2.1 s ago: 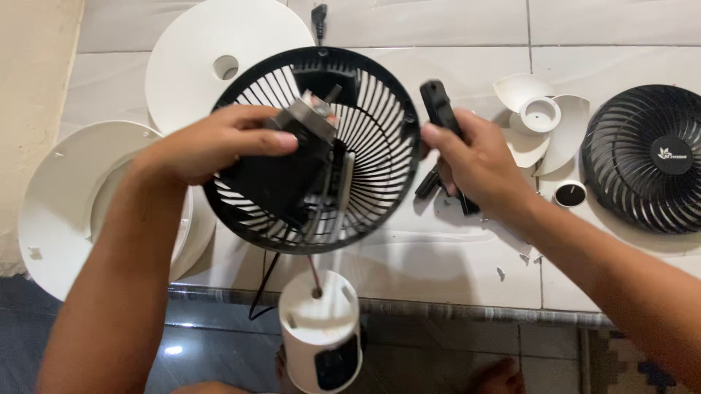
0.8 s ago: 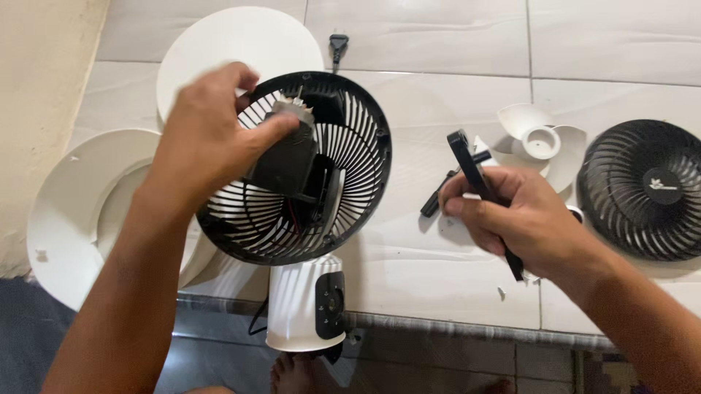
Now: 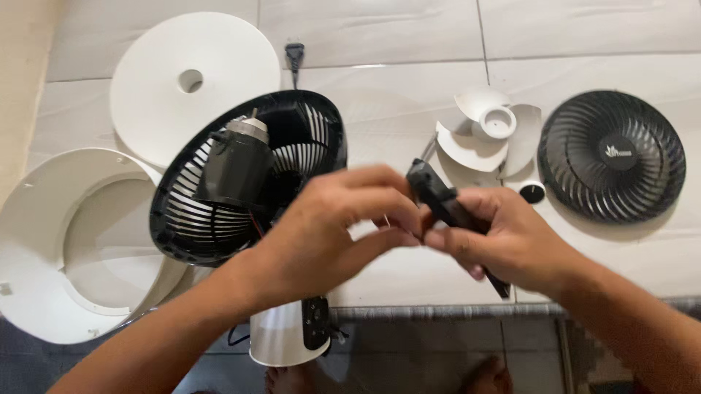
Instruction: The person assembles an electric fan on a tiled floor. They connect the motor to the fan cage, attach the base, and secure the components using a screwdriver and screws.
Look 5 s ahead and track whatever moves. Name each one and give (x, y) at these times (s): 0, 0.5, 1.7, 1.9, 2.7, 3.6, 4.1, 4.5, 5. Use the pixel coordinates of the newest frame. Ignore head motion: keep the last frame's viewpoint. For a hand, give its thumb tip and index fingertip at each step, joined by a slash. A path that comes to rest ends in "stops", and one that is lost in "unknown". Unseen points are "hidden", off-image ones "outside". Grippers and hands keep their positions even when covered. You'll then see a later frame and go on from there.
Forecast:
black plastic bracket arm: (460, 227) (468, 231) (499, 237) (478, 228) (496, 254) (567, 291) (550, 294) (536, 297) (517, 301)
small metal spring: hidden (441, 261) (461, 257) (445, 258) (461, 298) hidden hidden hidden hidden
left hand: (418, 241)/(416, 231) (436, 262)/(432, 251) (450, 261)/(449, 247) (438, 259)/(436, 247) (453, 300)/(450, 292) (518, 282)/(519, 272) unknown
right hand: (433, 236)/(423, 232) (451, 255)/(446, 227) outside/(522, 380) outside (495, 278)/(476, 235) (657, 384)/(660, 355) outside outside outside

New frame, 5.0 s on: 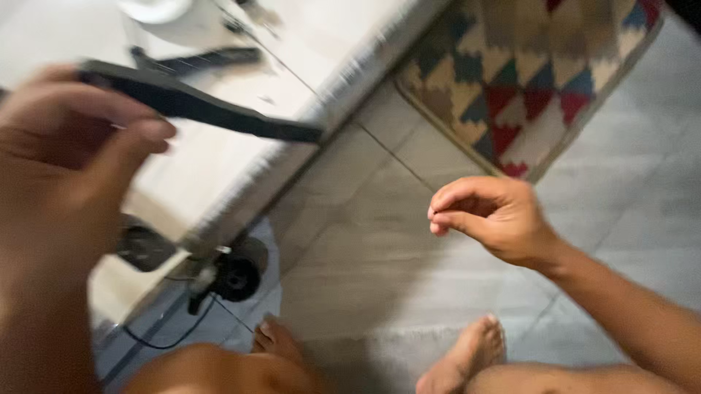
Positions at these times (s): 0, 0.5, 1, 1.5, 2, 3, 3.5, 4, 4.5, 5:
black plastic bracket arm: (197, 105) hidden hidden hidden (64, 79) (107, 78) (23, 57) stops
black plastic bracket arm: (208, 60) (208, 60) (208, 60) (208, 60) (208, 60) (225, 88) (229, 66) (250, 62) (223, 32) (212, 70)
tiny black pin: (432, 216) (239, 262) (38, 183) outside hidden hidden hidden hidden hidden hidden
left hand: (163, 127)/(149, 129) outside outside outside (134, 135)/(131, 139) (152, 156)/(129, 163) (125, 141)/(103, 143) outside outside (92, 65)/(66, 33)
right hand: (450, 220)/(445, 213) (264, 261)/(204, 192) (70, 165)/(7, 167) outside (193, 93)/(187, 92) (172, 76)/(133, 33) (167, 50)/(154, 39) (145, 19)/(146, 43) (155, 30)/outside (139, 61)/(97, 17)

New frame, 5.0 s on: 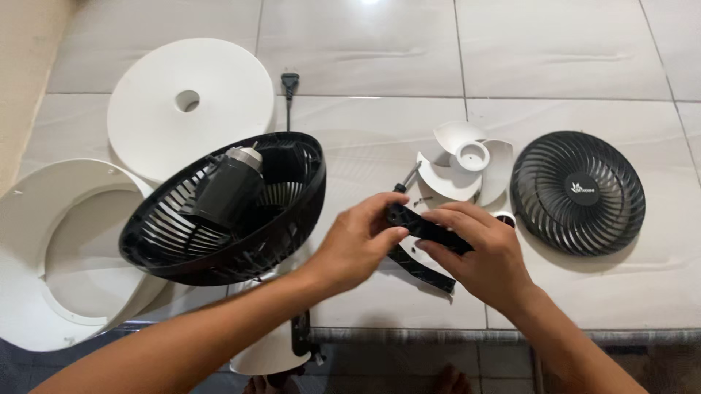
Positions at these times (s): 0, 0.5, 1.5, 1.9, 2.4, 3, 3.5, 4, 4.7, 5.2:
black plastic bracket arm: (429, 230) (414, 240) (407, 270) (422, 268) (429, 277) (444, 272) (421, 251) (429, 259) (430, 250) (408, 243)
left hand: (404, 233)/(403, 201) (376, 242)/(381, 224) (391, 238)/(397, 247) (409, 248)/(409, 253) (414, 257)/(415, 257) (423, 267)/(422, 267) (423, 274)/(422, 265) (424, 271)/(426, 261) (420, 272)/(423, 226) (430, 273)/(431, 238)
right hand: (424, 246)/(428, 218) (430, 211)/(425, 199) (417, 218)/(416, 211) (418, 250)/(418, 237) (420, 271)/(431, 248) (438, 276)/(445, 259) (431, 280)/(439, 267) (442, 272)/(437, 248) (429, 257)/(432, 245) (437, 281)/(419, 250)

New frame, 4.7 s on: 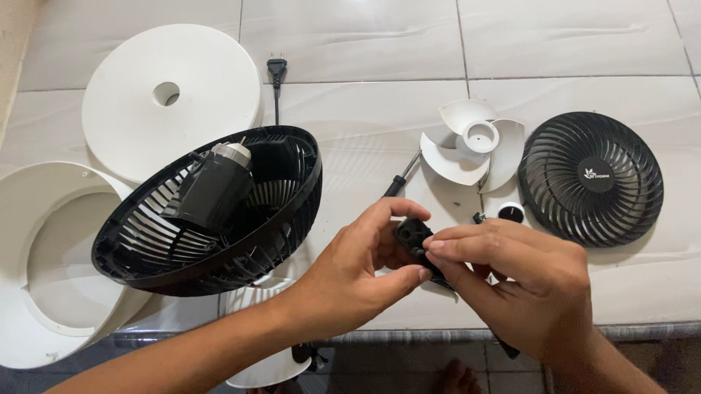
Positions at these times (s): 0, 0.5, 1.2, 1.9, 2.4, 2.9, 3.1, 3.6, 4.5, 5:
black fan motor: (216, 187) hidden hidden (289, 203) (324, 191) (333, 190) (334, 195) (344, 194) (338, 192) (335, 186)
black rear fan cage: (209, 212) (209, 212) (209, 212) (298, 238) (325, 239) (319, 228) (306, 221) (305, 217) (297, 216) (294, 213)
black plastic bracket arm: (449, 274) (443, 257) (395, 212) (352, 197) (401, 176) (419, 180) (403, 176) (396, 166) (388, 170) (418, 176)
left hand: (427, 272)/(429, 221) (438, 275)/(438, 234) (304, 256)/(271, 173) (296, 234)/(268, 207) (341, 200)/(338, 188) (343, 194)/(321, 172) (344, 202)/(316, 170) (357, 209)/(323, 170) (353, 208)/(315, 166) (354, 206)/(310, 154)
right hand: (436, 256)/(440, 243) (445, 282)/(425, 249) (400, 245)/(379, 177) (357, 219)/(350, 179) (395, 197)/(392, 158) (413, 201)/(402, 146) (415, 201)/(393, 154) (426, 187)/(400, 159) (422, 190)/(394, 153) (429, 190)/(400, 151)

